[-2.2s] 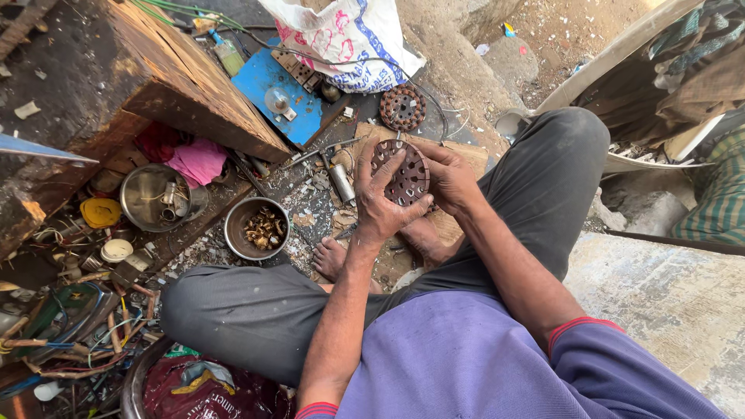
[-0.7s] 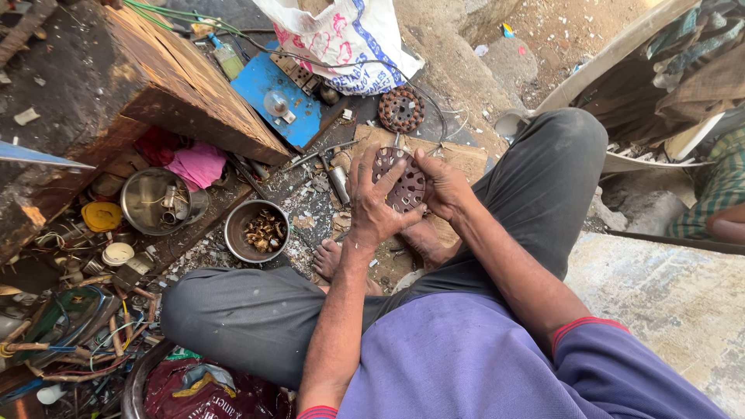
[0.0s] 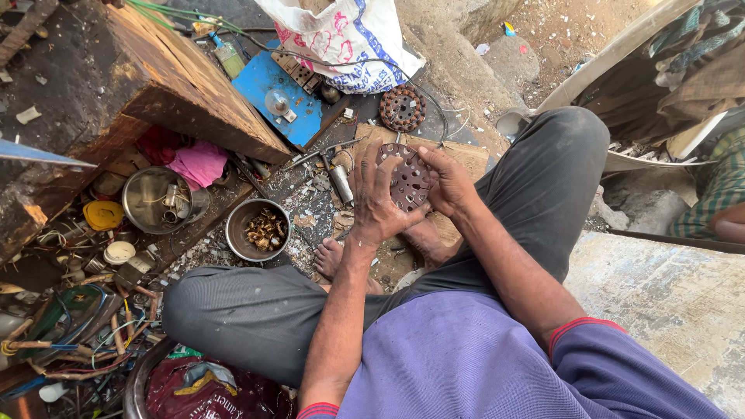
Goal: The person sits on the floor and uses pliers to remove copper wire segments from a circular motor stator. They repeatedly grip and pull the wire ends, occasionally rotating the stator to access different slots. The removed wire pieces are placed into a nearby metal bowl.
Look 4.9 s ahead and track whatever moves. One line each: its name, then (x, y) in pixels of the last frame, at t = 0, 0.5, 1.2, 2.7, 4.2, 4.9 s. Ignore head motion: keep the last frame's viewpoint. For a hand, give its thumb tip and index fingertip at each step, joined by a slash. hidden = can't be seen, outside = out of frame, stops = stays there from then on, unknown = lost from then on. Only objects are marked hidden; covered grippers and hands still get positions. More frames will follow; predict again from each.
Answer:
left hand: (425, 206)/(399, 158) (420, 208)/(408, 160) (428, 209)/(388, 145) (428, 203)/(401, 159) (426, 211)/(410, 164) (419, 206)/(402, 160)
right hand: (422, 147)/(413, 146) (425, 147)/(415, 151) (414, 174)/(409, 172) (461, 124)/(465, 119) (430, 146)/(409, 151) (417, 160)/(405, 160)

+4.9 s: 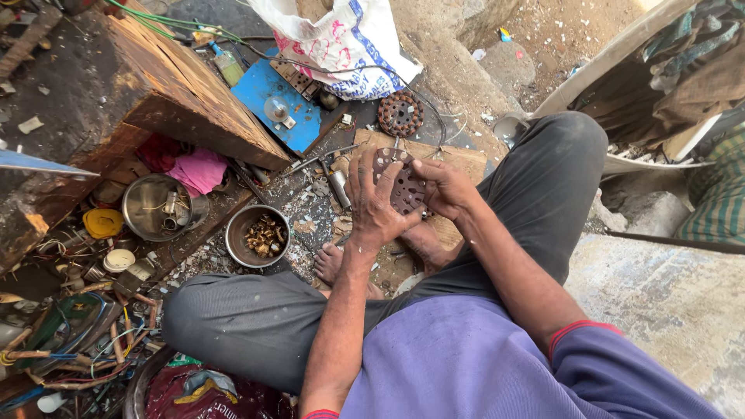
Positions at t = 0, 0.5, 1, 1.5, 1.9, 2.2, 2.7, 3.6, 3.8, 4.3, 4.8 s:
bare brown slotted stator disc with shaft: (399, 182) (403, 180) (405, 182) (405, 183) (388, 176) (399, 176) (374, 197) (528, 160) (508, 172) stops
left hand: (418, 209)/(401, 162) (421, 210)/(409, 168) (423, 210)/(410, 172) (418, 212)/(406, 169) (419, 199)/(378, 150) (374, 165)/(352, 149) (347, 156)/(376, 166) (328, 163)/(331, 163) (330, 168)/(331, 164) stops
right hand: (416, 162)/(404, 162) (427, 154)/(415, 154) (421, 160)/(413, 157) (421, 158)/(414, 159) (409, 176)/(403, 171) (421, 177)/(418, 167) (409, 179)/(407, 178) (538, 161)/(548, 163) (517, 176)/(521, 179) (523, 171)/(529, 175) (526, 162)/(530, 165)

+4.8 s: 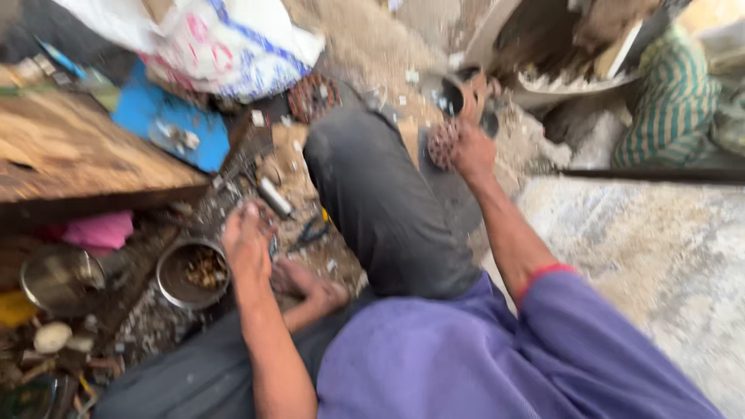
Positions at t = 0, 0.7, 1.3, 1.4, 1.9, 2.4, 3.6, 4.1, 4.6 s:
bare brown slotted stator disc with shaft: (445, 144) (501, 51) (318, 235) (308, 226) (276, 207) (280, 198) (337, 239) (312, 232) (317, 221)
left hand: (249, 201)/(248, 195) (245, 201)/(239, 187) (248, 219)/(264, 215) (243, 219)/(258, 210) (231, 206)/(239, 201) (229, 203)/(243, 199) (265, 231)/(243, 215) (200, 417)/outside (368, 366)/(367, 363)
right hand: (456, 134)/(461, 135) (601, 36)/(575, 60) (317, 174)/(306, 192) (305, 167)/(293, 191) (305, 229)/(295, 214) (349, 172)/(366, 137) (355, 202)/(317, 218) (336, 203)/(290, 231) (336, 197)/(290, 220)

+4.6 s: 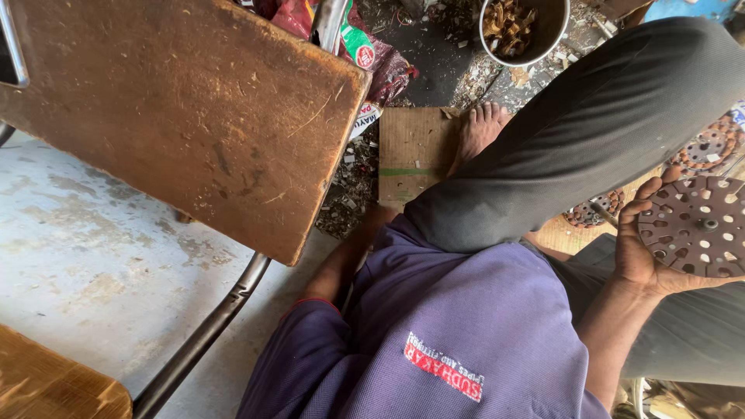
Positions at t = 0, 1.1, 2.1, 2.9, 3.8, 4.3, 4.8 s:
bare brown slotted stator disc with shaft: (702, 226) (696, 235) (686, 247) outside outside outside outside
yellow-red snips and blue pliers bunch: (590, 186) (590, 186) (590, 186) (590, 186) (590, 186) (590, 186) (641, 180)
left hand: (385, 215)/(385, 213) (365, 177)/(367, 176) outside (604, 185)/(632, 163) (533, 176)/(535, 173) (626, 187)/(637, 193) (621, 186)/(634, 156)
right hand: outside/(695, 189) outside/(722, 194) outside/(727, 215) outside outside outside outside

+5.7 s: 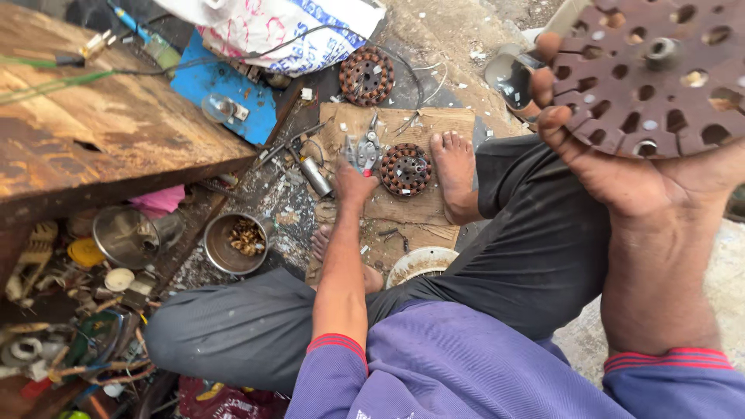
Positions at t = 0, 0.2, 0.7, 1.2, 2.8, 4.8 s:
bare brown slotted stator disc with shaft: (658, 70) (662, 59) hidden hidden (545, 84) hidden
yellow-red snips and blue pliers bunch: (363, 158) (353, 166) (323, 226) outside hidden hidden
silver cylinder and small hammer bunch: (313, 175) (313, 175) (313, 175) (313, 175) (313, 175) (255, 200)
left hand: (370, 179)/(342, 162) (364, 170)/(354, 162) (302, 257)/(311, 235) outside outside (264, 208)/(246, 206)
right hand: outside/(595, 13) outside/(611, 9) (533, 29)/(466, 40) (498, 20)/(477, 32) (558, 51)/(507, 36) unknown

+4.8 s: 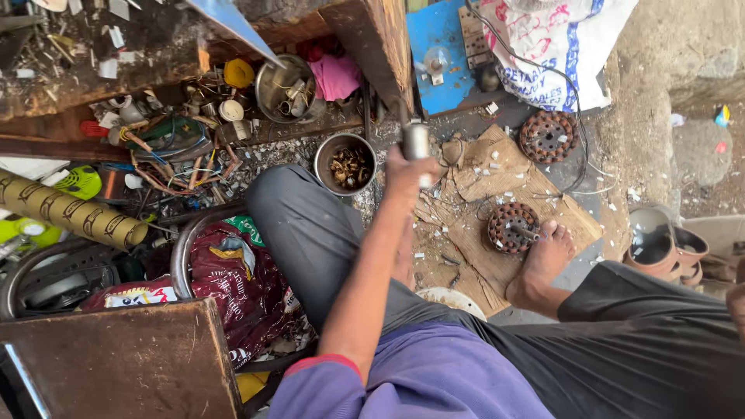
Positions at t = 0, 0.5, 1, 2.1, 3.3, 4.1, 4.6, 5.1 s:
round stator with copper windings: (547, 136) (547, 136) (547, 136) (547, 136) (564, 127) (550, 208) (473, 179) (461, 169)
silver cylinder and small hammer bunch: (416, 145) (248, 127) hidden hidden hidden hidden hidden hidden
left hand: (432, 162)/(413, 145) (271, 140)/(249, 123) (223, 98)/(226, 102) (194, 17)/(200, 17) (564, 162)/(569, 112) (546, 232)/(597, 180) (493, 208)/(488, 150) (533, 242)/(527, 230)

